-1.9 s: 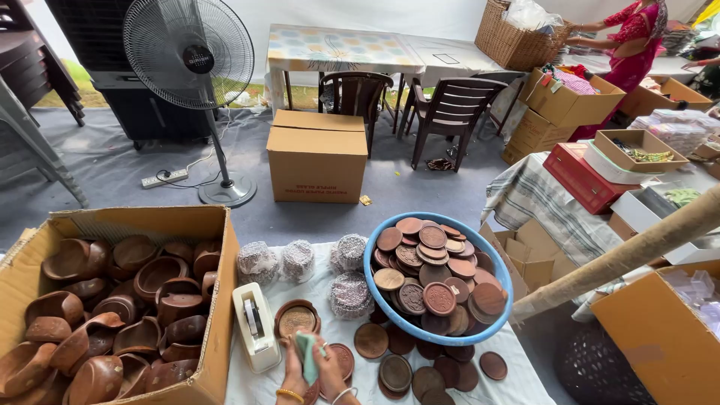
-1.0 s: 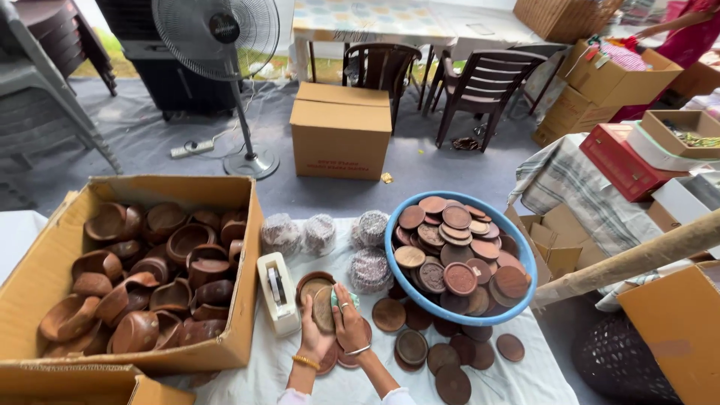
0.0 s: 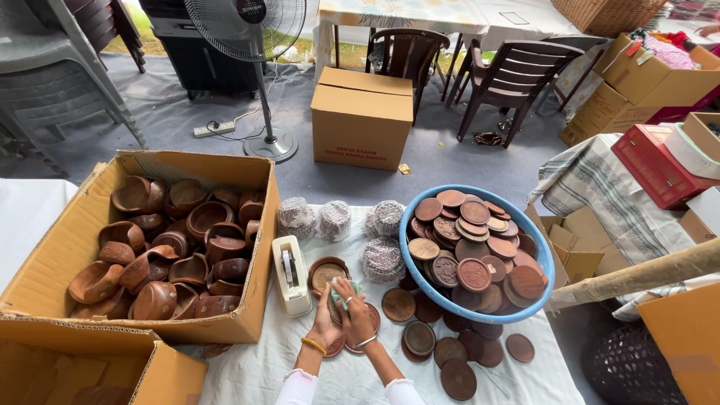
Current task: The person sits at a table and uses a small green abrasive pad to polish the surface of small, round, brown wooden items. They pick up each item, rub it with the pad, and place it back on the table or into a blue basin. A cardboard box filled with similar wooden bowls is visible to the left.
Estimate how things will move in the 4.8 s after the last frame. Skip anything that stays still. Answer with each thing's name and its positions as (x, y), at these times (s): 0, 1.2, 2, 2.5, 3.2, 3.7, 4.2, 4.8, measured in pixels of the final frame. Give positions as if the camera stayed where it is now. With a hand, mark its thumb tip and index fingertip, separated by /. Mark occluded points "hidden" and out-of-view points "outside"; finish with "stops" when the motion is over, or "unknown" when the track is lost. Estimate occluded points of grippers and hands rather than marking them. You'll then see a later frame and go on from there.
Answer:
green abrasive pad: (342, 294) (365, 317) (388, 314) (388, 322) (369, 288) (344, 292) (340, 307) (346, 303)
round light-brown wooden coaster: (334, 307) (330, 278) stops
round brown wooden coaster: (398, 305) (398, 305) (398, 305) (389, 304) (352, 304) (341, 307) (335, 309) (341, 304)
left hand: (326, 283)/(350, 280) (324, 273)/(311, 266) (338, 317)/(335, 300) (347, 327)/(339, 312) (319, 297)/(350, 287) (326, 300)/(348, 292) (319, 304)/(339, 303) (325, 302)/(342, 299)
right hand: (337, 301)/(332, 282) (372, 309)/(366, 304) (389, 298)/(415, 291) (387, 309)/(407, 300) (377, 280)/(379, 275) (353, 304)/(347, 284) (348, 319)/(337, 306) (351, 316)/(343, 301)

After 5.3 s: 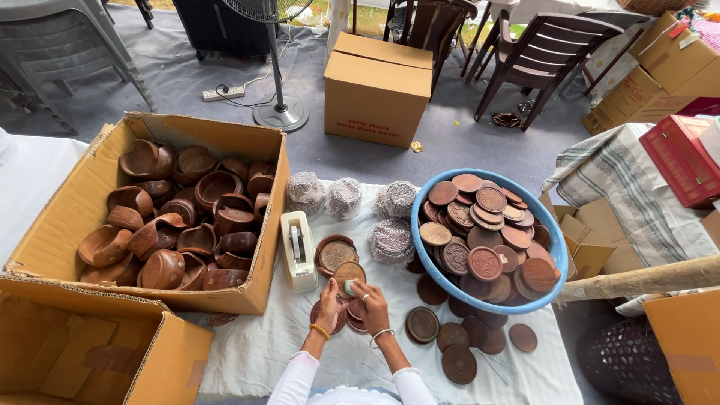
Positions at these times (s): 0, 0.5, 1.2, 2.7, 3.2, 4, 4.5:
green abrasive pad: (350, 288) (347, 287) (364, 273) (350, 287) (348, 279) (372, 278) (350, 285)
round brown wooden coaster: (349, 278) (348, 275) (353, 282) (357, 279) (349, 291) (357, 285) (346, 292)
left hand: (332, 278)/(345, 275) (333, 276)/(343, 274) (341, 278)/(350, 274) (346, 282)/(351, 274) (355, 294)/(353, 278) (356, 287)/(355, 272) (345, 294)/(346, 287)
right hand: (356, 299)/(349, 284) (353, 297)/(346, 284) (369, 283)/(366, 269) (351, 296)/(349, 285) (357, 287)/(351, 274) (371, 277)/(369, 263) (350, 298)/(342, 282)

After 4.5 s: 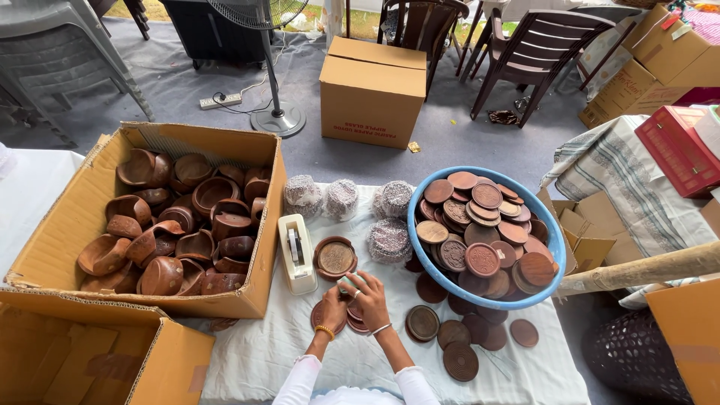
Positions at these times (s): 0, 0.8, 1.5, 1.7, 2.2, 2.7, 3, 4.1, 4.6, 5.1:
green abrasive pad: (350, 285) (349, 282) (354, 281) (372, 278) (350, 281) (362, 278) (357, 283) (370, 288) (361, 282) (341, 291)
right hand: (351, 297)/(342, 282) (350, 294)/(341, 276) (359, 292)/(347, 275) (369, 279)/(369, 265) (351, 295)/(341, 278) (362, 285)/(358, 268) (356, 293)/(346, 277) (368, 286)/(366, 275) (360, 292)/(354, 274) (346, 299)/(338, 279)

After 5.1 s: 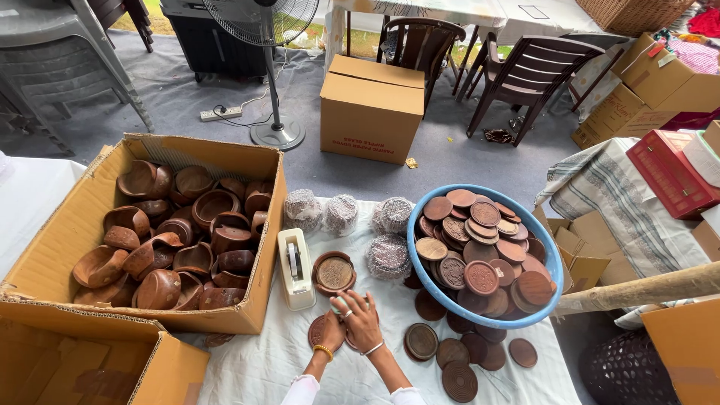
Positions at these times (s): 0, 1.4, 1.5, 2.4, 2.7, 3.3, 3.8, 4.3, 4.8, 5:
green abrasive pad: (341, 305) (365, 311) (365, 315) (372, 304) (347, 300) (363, 299) (362, 324) (360, 301) stops
left hand: (344, 315)/(343, 309) (356, 309)/(352, 299) (357, 308)/(352, 298) (355, 313)/(353, 298) (341, 318)/(343, 308) (354, 314)/(353, 299) (353, 306)/(348, 301) (353, 307)/(351, 299) (349, 312)/(349, 300) (347, 310)/(349, 294)
right hand: (345, 313)/(338, 293) (367, 300)/(364, 290) (372, 297)/(370, 289) (371, 300)/(369, 291) (345, 314)/(337, 295) (365, 299)/(361, 286) (367, 302)/(362, 297) (355, 304)/(348, 289) (356, 305)/(350, 285) (351, 308)/(343, 291)

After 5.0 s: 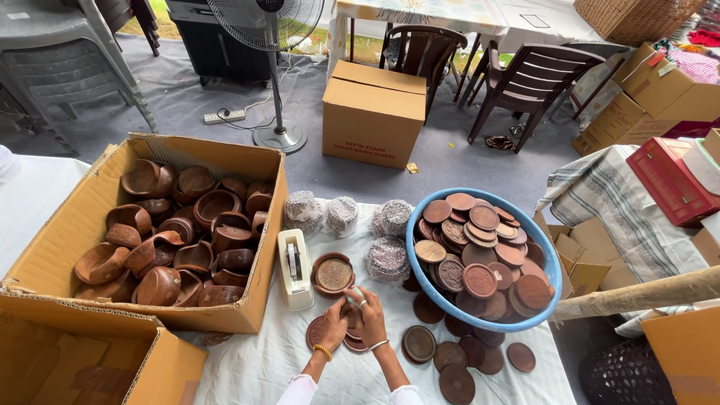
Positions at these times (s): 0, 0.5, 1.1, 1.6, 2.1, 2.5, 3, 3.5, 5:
green abrasive pad: (357, 297) (365, 300) (364, 294) (368, 296) (343, 311) (342, 294) (342, 293) (342, 292) (338, 275)
round brown wooden coaster: (350, 311) (354, 314) (351, 310) (352, 304) (341, 311) (338, 302) (339, 302) (337, 302) (337, 293)
left hand: (348, 311)/(349, 295) (352, 316)/(351, 305) (352, 314)/(350, 305) (350, 306)/(350, 298) (337, 290)/(366, 296) (323, 285)/(352, 283) (329, 287)/(353, 282) (331, 286)/(352, 279) (329, 275)/(352, 270)
right hand: (352, 308)/(344, 291) (367, 306)/(361, 291) (360, 301)/(358, 282) (361, 299)/(359, 282) (346, 304)/(345, 284) (348, 300)/(349, 284) (348, 305)/(344, 282) (345, 302)/(345, 280) (336, 286)/(331, 266)

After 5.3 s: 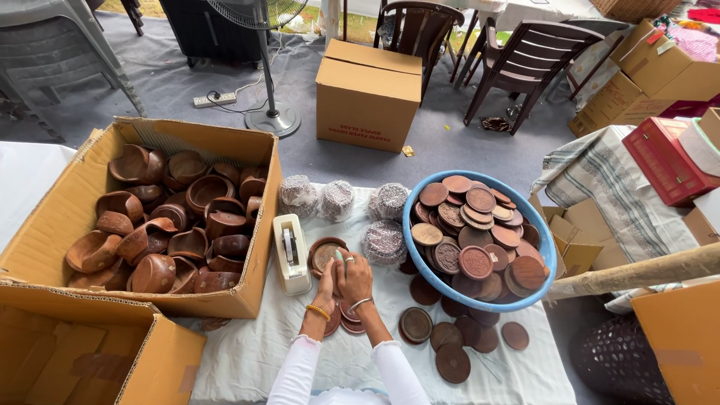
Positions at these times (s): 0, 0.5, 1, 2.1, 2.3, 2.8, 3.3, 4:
left hand: (330, 258)/(344, 259) (325, 257)/(344, 253) (335, 258)/(338, 254) (342, 267)/(349, 261) (341, 264)/(350, 261) (330, 260)/(345, 260) stops
right hand: (340, 259)/(340, 246) (340, 266)/(339, 248) (337, 269)/(340, 245) (350, 266)/(345, 249) (352, 271)/(344, 252) (346, 265)/(347, 244) (336, 268)/(335, 248) (334, 272)/(334, 251)

